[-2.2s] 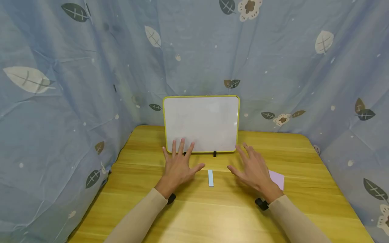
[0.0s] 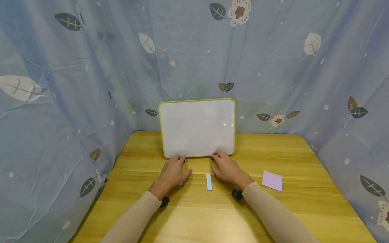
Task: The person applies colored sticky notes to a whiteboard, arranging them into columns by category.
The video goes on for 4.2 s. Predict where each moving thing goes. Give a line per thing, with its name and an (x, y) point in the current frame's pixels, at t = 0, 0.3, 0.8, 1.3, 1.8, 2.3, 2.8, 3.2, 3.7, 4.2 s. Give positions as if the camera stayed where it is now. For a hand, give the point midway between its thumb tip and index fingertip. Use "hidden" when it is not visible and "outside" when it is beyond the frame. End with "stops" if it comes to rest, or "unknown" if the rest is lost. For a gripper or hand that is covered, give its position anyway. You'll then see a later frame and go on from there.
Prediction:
yellow-framed whiteboard on stand: (198, 128) (199, 129) (205, 129) (212, 130) (218, 132) (223, 134) (224, 135) (222, 136) stops
narrow green sticky note pad: hidden hidden hidden hidden (178, 173) (178, 173) (178, 173) (178, 173) (178, 173) (183, 180)
left hand: (186, 164) (188, 165) (193, 166) (199, 168) (204, 170) (207, 173) (208, 175) (206, 174) (202, 175) (190, 181)
right hand: (209, 161) (211, 162) (217, 163) (223, 164) (229, 166) (233, 168) (234, 170) (231, 171) stops

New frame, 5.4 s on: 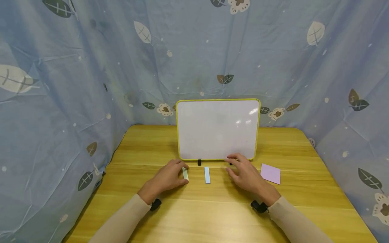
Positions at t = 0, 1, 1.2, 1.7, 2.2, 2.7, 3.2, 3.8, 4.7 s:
narrow green sticky note pad: (185, 174) (196, 176) stops
green sticky note strip: hidden hidden hidden hidden hidden hidden hidden (195, 175) (197, 168)
left hand: (186, 176) (197, 178) (196, 178) (194, 178) stops
right hand: (223, 165) (206, 172) (202, 174) (196, 179) (194, 180) (193, 181) (193, 181) (193, 179) (199, 166)

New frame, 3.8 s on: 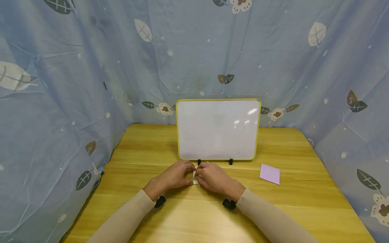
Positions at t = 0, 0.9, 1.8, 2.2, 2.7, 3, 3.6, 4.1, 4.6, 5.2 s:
green sticky note strip: (195, 175) (197, 168) (199, 155) (200, 143) (200, 127) (200, 121) (197, 115) (194, 113) stops
left hand: (193, 177) (193, 175) (194, 181) (194, 182) (196, 175) (194, 154) (184, 119) (182, 104) (185, 102) (188, 103)
right hand: (193, 179) (199, 166) (201, 155) (203, 145) (202, 131) (202, 127) (196, 122) (192, 119) stops

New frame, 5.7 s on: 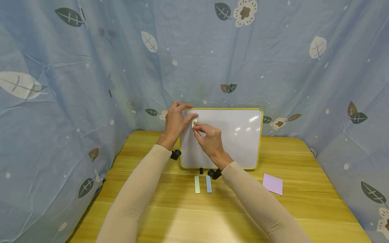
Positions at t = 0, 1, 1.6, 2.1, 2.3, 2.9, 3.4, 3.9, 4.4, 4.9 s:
left hand: (194, 111) (194, 113) (190, 118) (189, 129) (191, 135) (196, 157) (196, 176) (194, 184) stops
right hand: (192, 128) (195, 137) (199, 145) (202, 153) (202, 156) (203, 164) (203, 172) (200, 181) (196, 186) (195, 189)

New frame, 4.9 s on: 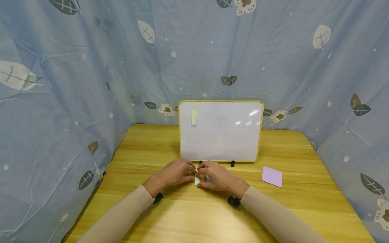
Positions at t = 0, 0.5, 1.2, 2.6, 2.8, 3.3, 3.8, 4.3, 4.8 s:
green sticky note strip: hidden hidden (197, 175) (198, 171) (198, 170) (200, 168) (200, 166) (200, 165) (200, 158)
right hand: (195, 182) (195, 182) (197, 179) (199, 170) (200, 169) (201, 166) (201, 164) (203, 162) (202, 158)

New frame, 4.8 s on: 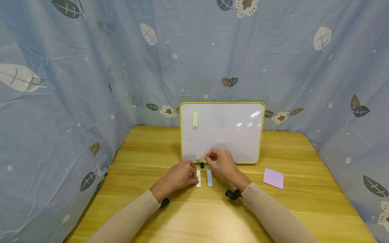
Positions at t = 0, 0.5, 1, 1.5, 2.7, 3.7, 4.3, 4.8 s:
green sticky note strip: (201, 159) (200, 151) (201, 147) (200, 141) (197, 135) stops
left hand: (194, 183) (194, 182) (195, 174) (190, 152) (188, 121) stops
right hand: (203, 159) (202, 154) (203, 151) (202, 150) (195, 144) stops

